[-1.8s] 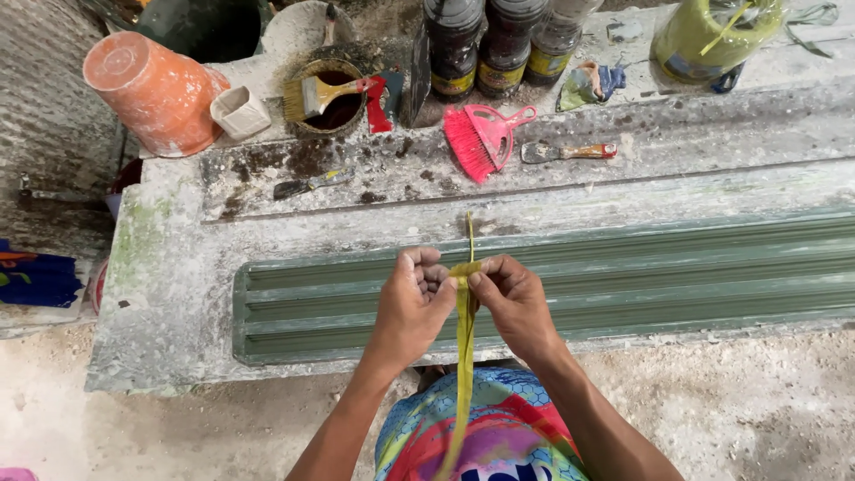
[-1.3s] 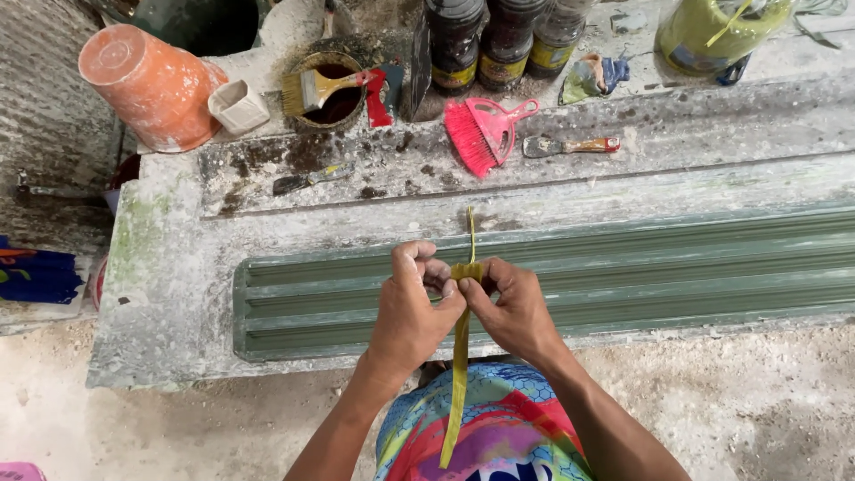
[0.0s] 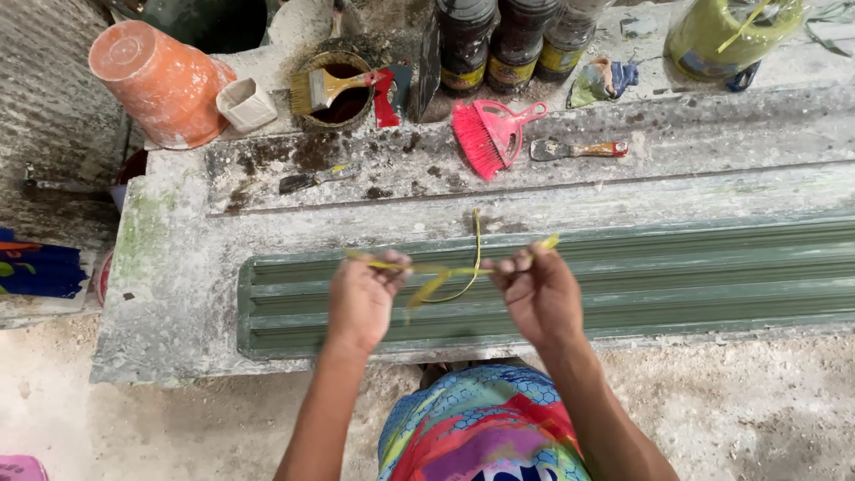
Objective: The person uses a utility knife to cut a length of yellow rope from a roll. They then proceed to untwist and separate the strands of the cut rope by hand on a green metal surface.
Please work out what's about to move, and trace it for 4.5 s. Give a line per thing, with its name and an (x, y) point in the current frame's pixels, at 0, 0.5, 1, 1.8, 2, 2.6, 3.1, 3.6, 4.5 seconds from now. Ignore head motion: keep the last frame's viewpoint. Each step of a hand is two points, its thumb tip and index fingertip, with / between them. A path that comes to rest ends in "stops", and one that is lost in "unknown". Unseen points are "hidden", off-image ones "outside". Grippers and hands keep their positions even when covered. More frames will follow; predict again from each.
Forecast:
yellow rope strand: (494, 267) (550, 247) (481, 276) (466, 288) (463, 287) (748, 370) (509, 287) (477, 296) (487, 294)
yellow rope strand: hidden hidden hidden hidden hidden (356, 323) (361, 306) stops
left hand: (371, 254)/(376, 254) (303, 246)/(293, 250) (471, 287)/(470, 283) (459, 299)/(455, 298) (452, 294)/(452, 293) (363, 284)/(360, 296) (395, 259)/(385, 250) (471, 293)/(472, 298) (483, 300)/(486, 309)
right hand: (540, 247)/(532, 258) (550, 252)/(553, 257) (477, 286)/(483, 289) (465, 296)/(472, 310) (464, 298)/(466, 302) (805, 308)/(790, 304) (520, 286)/(513, 282) (483, 289)/(485, 285) (492, 292)/(490, 310)

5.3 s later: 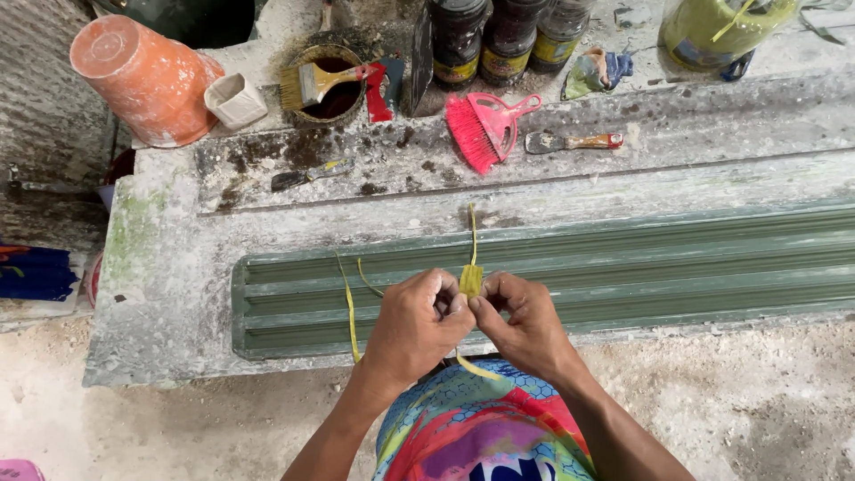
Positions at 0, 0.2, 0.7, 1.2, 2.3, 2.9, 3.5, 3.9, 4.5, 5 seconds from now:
yellow rope strand: (470, 285) (471, 285) (460, 302) (683, 316) (470, 312) (473, 306) (461, 304) (461, 304) (462, 302) (471, 303)
yellow rope strand: hidden hidden (434, 276) (369, 324) (359, 310) stops
left hand: (463, 302)/(457, 304) (464, 300)/(460, 303) (444, 291)/(442, 295) (341, 293)/(340, 296) (459, 307)/(449, 298) (457, 297)/(459, 296) (452, 302)/(463, 306) (459, 306)/(450, 321) (463, 317)/(448, 305) (465, 311)/(470, 300)
right hand: (474, 301)/(478, 312) (474, 297)/(479, 310) (478, 296)/(470, 307) (828, 255)/(784, 248) (489, 309)/(488, 316) (494, 311)/(496, 314) (469, 328)/(470, 320) (459, 324)/(451, 318) (477, 308)/(477, 306) (474, 312)/(476, 299)

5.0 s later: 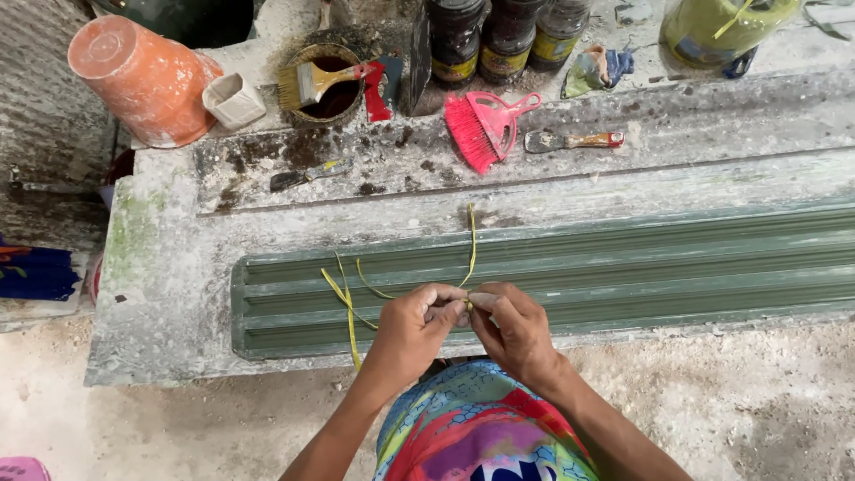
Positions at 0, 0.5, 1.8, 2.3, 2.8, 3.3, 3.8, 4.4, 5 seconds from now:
yellow rope strand: (468, 303) (452, 314) (440, 312) (444, 295) (436, 286) (456, 291) (415, 278) (342, 282) (382, 167)
left hand: (462, 312)/(466, 301) (450, 326)/(444, 320) (423, 296)/(409, 288) (420, 290)/(410, 289) (426, 302)/(422, 309) (467, 314)/(463, 326) (396, 276)/(400, 283) (323, 275)/(334, 281) (352, 322)/(356, 316)
right hand: (471, 312)/(472, 300) (460, 311)/(485, 300) (455, 339)/(447, 340) (467, 316)/(459, 313) (444, 284)/(450, 290) (441, 275)/(461, 285) (425, 287)/(431, 294) (365, 277)/(371, 277) (419, 245)/(430, 254)

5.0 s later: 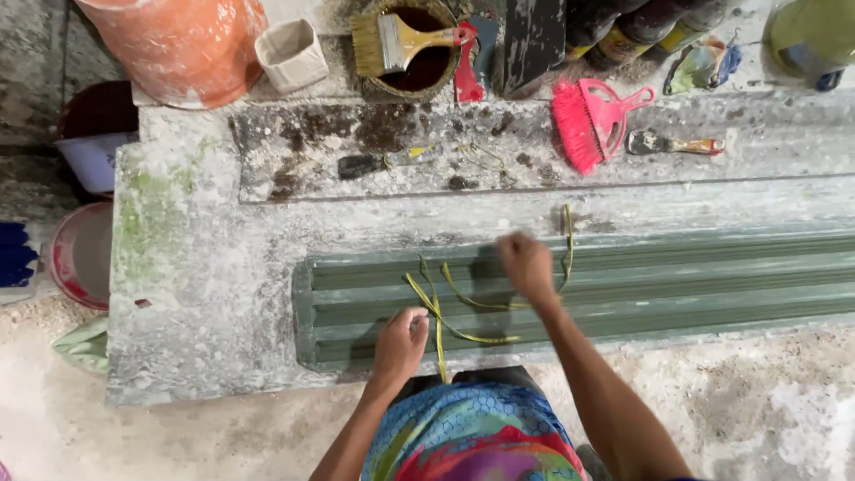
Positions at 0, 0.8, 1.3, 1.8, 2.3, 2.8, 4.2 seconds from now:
yellow rope strand: (478, 303) (540, 282) (601, 316) (615, 356) (621, 360) hidden (586, 351)
left hand: (427, 322)/(426, 313) (520, 308)/(509, 289) (530, 328)/(524, 322) (579, 355)/(572, 320) (579, 338)/(567, 339) (550, 333)/(543, 330) (551, 329)/(553, 324)
right hand: (500, 241)/(506, 251) (536, 263)/(532, 266) (581, 324)/(578, 330) (601, 356)/(605, 356) (607, 363)/(603, 352) (567, 345)/(577, 342) (569, 332)/(564, 329)

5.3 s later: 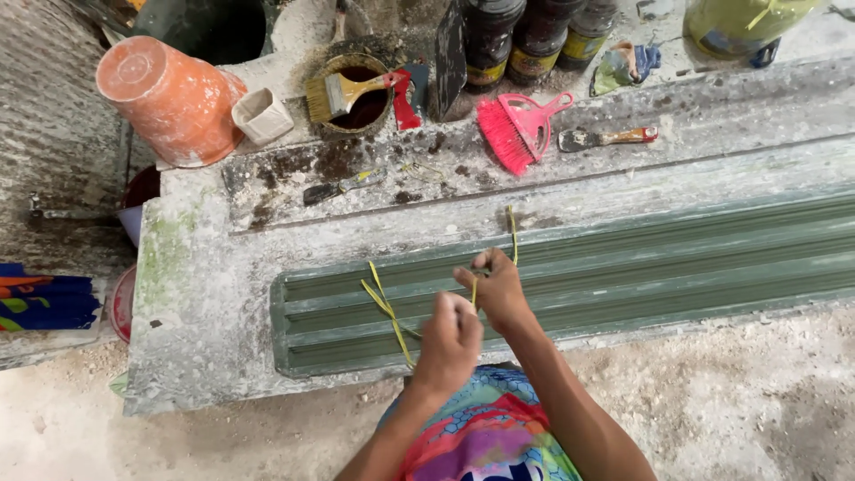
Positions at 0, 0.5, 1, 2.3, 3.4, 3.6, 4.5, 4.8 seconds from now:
yellow rope strand: (474, 293) (425, 300) (445, 293) (445, 282) (436, 287) (421, 298) (425, 176) (425, 176)
yellow rope strand: (403, 327) (403, 327) (403, 327) (403, 327) (403, 327) (403, 327) (361, 300) (415, 268)
left hand: (470, 314)/(468, 313) (405, 294)/(395, 293) (414, 286)/(405, 288) (431, 284)/(430, 295) (424, 294)/(424, 305) (397, 285)/(401, 294) (400, 327)/(403, 324) (406, 294)/(404, 291)
right hand: (460, 272)/(479, 269) (442, 323)/(446, 331) (460, 308)/(466, 315) (455, 287)/(465, 295) (434, 280)/(447, 280) (434, 285)/(441, 283) (434, 313)/(438, 320) (434, 288)/(436, 283)

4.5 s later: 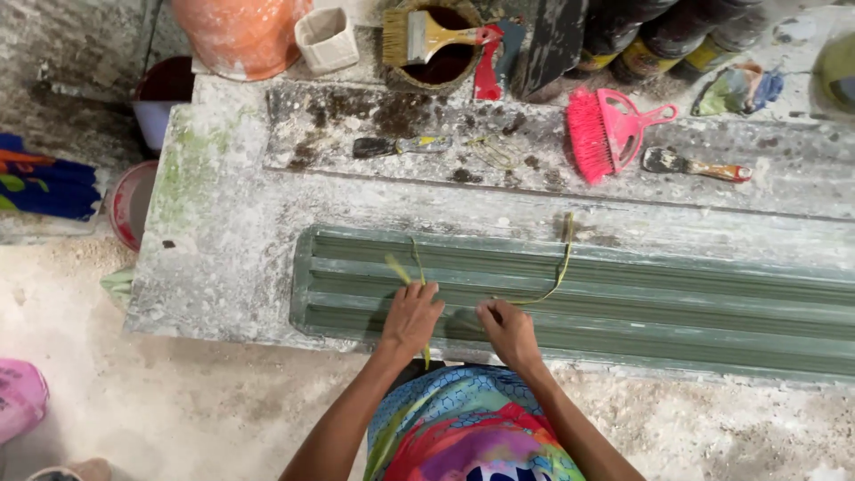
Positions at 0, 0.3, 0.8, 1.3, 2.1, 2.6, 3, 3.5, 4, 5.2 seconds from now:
yellow rope strand: (403, 277) (481, 269) (529, 324) (533, 333) (530, 344) (526, 343) (524, 341) (541, 329) (517, 334) (495, 307)
left hand: (433, 310)/(436, 307) (460, 288)/(456, 282) (480, 315)/(479, 308) (522, 338)/(499, 301) (519, 336)/(504, 339) (527, 337)/(506, 349) (517, 322)/(491, 305) (528, 361)/(527, 321) (509, 327)/(510, 322) (476, 295)/(473, 295)
right hand: (478, 310)/(479, 316) (498, 294)/(494, 284) (574, 282)/(568, 296) (563, 345)/(552, 342) (554, 359)/(549, 353) (524, 349)/(524, 345) (535, 354)/(531, 346) (534, 334)/(544, 337) (525, 332)/(518, 327) (485, 328)/(497, 323)

